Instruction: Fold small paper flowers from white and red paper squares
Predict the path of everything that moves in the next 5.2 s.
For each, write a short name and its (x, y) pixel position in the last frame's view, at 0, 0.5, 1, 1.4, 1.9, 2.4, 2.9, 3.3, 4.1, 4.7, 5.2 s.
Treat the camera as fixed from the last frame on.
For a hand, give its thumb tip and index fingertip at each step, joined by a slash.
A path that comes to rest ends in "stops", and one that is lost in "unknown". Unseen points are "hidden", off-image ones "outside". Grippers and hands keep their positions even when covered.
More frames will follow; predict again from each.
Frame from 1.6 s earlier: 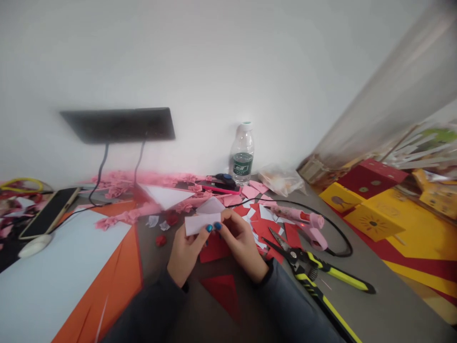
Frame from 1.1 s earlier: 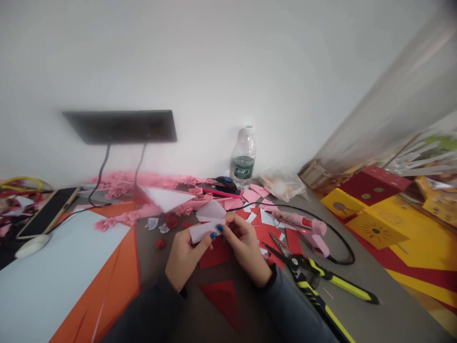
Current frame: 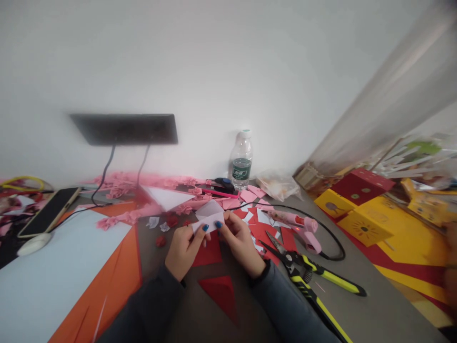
small white paper square: (208, 223) (210, 221) (208, 221) (212, 223) (218, 225) (211, 225) (208, 218) (211, 214) (213, 217) (211, 221) (210, 221)
left hand: (205, 225)/(206, 245) (202, 225)/(207, 244) (193, 216)/(209, 228) (205, 224)/(213, 225) (208, 227)/(206, 232) (204, 223)/(200, 224) (196, 217)/(198, 210) (201, 224)/(200, 224) (202, 227)/(207, 226) (208, 228)/(208, 223) (207, 227)/(206, 221)
right hand: (218, 221)/(221, 227) (219, 219)/(222, 227) (219, 220)/(216, 225) (224, 215)/(220, 217) (221, 218)/(219, 212) (220, 217)/(218, 221) (224, 223)/(218, 219) (223, 218)/(223, 217) (218, 221)/(218, 221) (214, 224)/(215, 225) (214, 225)/(213, 225)

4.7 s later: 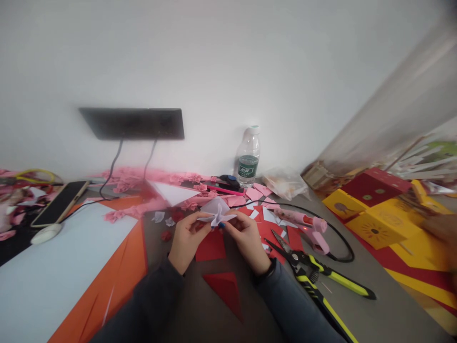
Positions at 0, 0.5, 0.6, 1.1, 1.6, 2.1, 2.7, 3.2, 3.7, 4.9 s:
small white paper square: (216, 217) (215, 217) (216, 219) (217, 220) (216, 220) (215, 222) (221, 226) (221, 236) (213, 233) (210, 225)
left hand: (214, 224)/(214, 219) (213, 223)/(212, 217) (212, 226)/(214, 218) (213, 228)/(222, 221) (216, 225)/(218, 223) (213, 222)/(215, 225) (218, 229)/(216, 240) (225, 236)/(224, 243) (213, 222)/(214, 231) (208, 216)/(211, 219)
right hand: (220, 220)/(220, 222) (219, 221)/(219, 221) (219, 221)/(218, 221) (218, 223)/(218, 223) (219, 222)/(221, 219) (217, 222)/(223, 234) (220, 220)/(228, 233) (222, 221)/(230, 237) (221, 225)/(227, 245) (221, 224)/(217, 223)

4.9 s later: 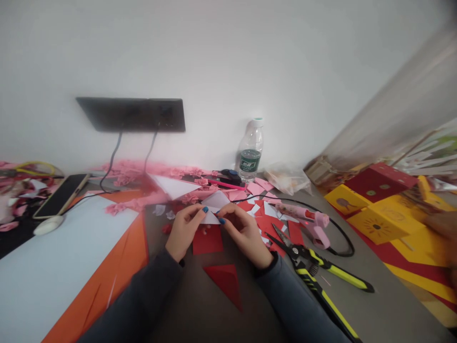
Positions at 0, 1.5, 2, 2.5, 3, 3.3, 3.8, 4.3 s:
left hand: (209, 209)/(212, 213) (214, 212)/(215, 207) (218, 216)/(216, 208) (221, 221)/(216, 210) (219, 220)/(217, 210) (221, 224)/(220, 212) (224, 225)/(219, 216) (221, 219)/(219, 209)
right hand: (222, 217)/(218, 217) (222, 216)/(224, 221) (223, 213)/(227, 218) (223, 213)/(225, 216) (222, 214)/(224, 216) (222, 217)/(227, 221) (224, 216)/(227, 222) (227, 212)/(230, 218)

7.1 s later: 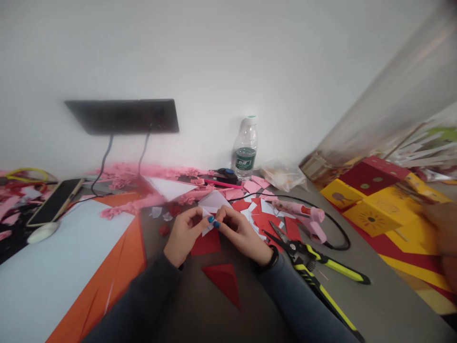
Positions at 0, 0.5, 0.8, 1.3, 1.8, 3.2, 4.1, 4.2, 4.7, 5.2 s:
small white paper square: (208, 224) (214, 225) (215, 226) (216, 217) (212, 216) (212, 219) (211, 223) (211, 223) (210, 224) (213, 218)
left hand: (214, 216)/(211, 222) (220, 226)/(216, 226) (221, 225)/(217, 230) (215, 219)/(218, 216) (214, 216)/(214, 211) (217, 218)/(218, 210) (214, 216)/(212, 215) (214, 216)/(213, 216) (212, 215)/(212, 216) (215, 216)/(213, 211)
right hand: (214, 220)/(221, 228) (217, 216)/(222, 222) (216, 218)/(220, 222) (217, 217)/(216, 211) (219, 215)/(218, 211) (220, 216)/(212, 215) (216, 215)/(217, 216) (216, 214)/(218, 218) (212, 218)/(216, 218) (218, 212)/(221, 217)

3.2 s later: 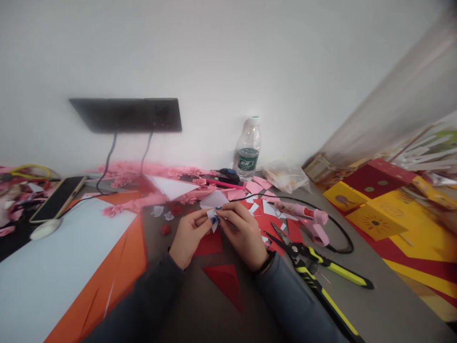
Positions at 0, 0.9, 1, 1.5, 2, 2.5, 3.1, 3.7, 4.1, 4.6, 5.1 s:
left hand: (219, 218)/(220, 210) (215, 216)/(214, 215) (216, 216)/(214, 216) (213, 215)/(214, 216) (216, 216)/(214, 211) (214, 215)/(214, 212) (214, 215)/(215, 213) (217, 215)/(216, 218) (217, 215)/(217, 218) (217, 216)/(215, 218) (217, 217)/(219, 215)
right hand: (222, 216)/(213, 215) (218, 215)/(219, 216) (218, 214)/(220, 218) (214, 218)/(217, 218) (220, 212)/(223, 218) (220, 213)/(222, 220) (217, 215)/(222, 225) (216, 220)/(224, 227) (219, 215)/(221, 224) stops

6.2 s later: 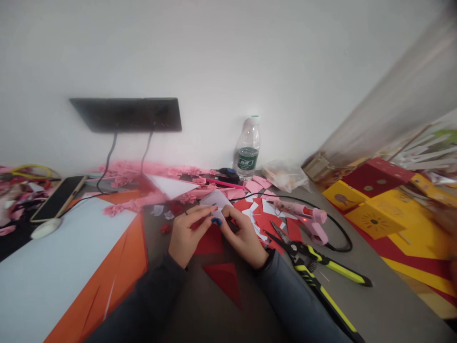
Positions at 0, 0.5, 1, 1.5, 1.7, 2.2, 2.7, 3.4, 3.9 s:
left hand: (211, 216)/(217, 207) (204, 217)/(212, 208) (207, 213)/(215, 212) (213, 214)/(213, 214) (214, 215)/(213, 216) (213, 216)/(212, 218) (216, 218)/(213, 220) (219, 222)/(216, 224) (218, 219)/(218, 224)
right hand: (219, 219)/(224, 226) (216, 220)/(217, 215) (218, 215)/(219, 212) (220, 212)/(219, 213) (220, 213)/(219, 213) (220, 211)/(221, 219) (219, 212)/(220, 219) (219, 212)/(220, 219) (221, 212)/(218, 209)

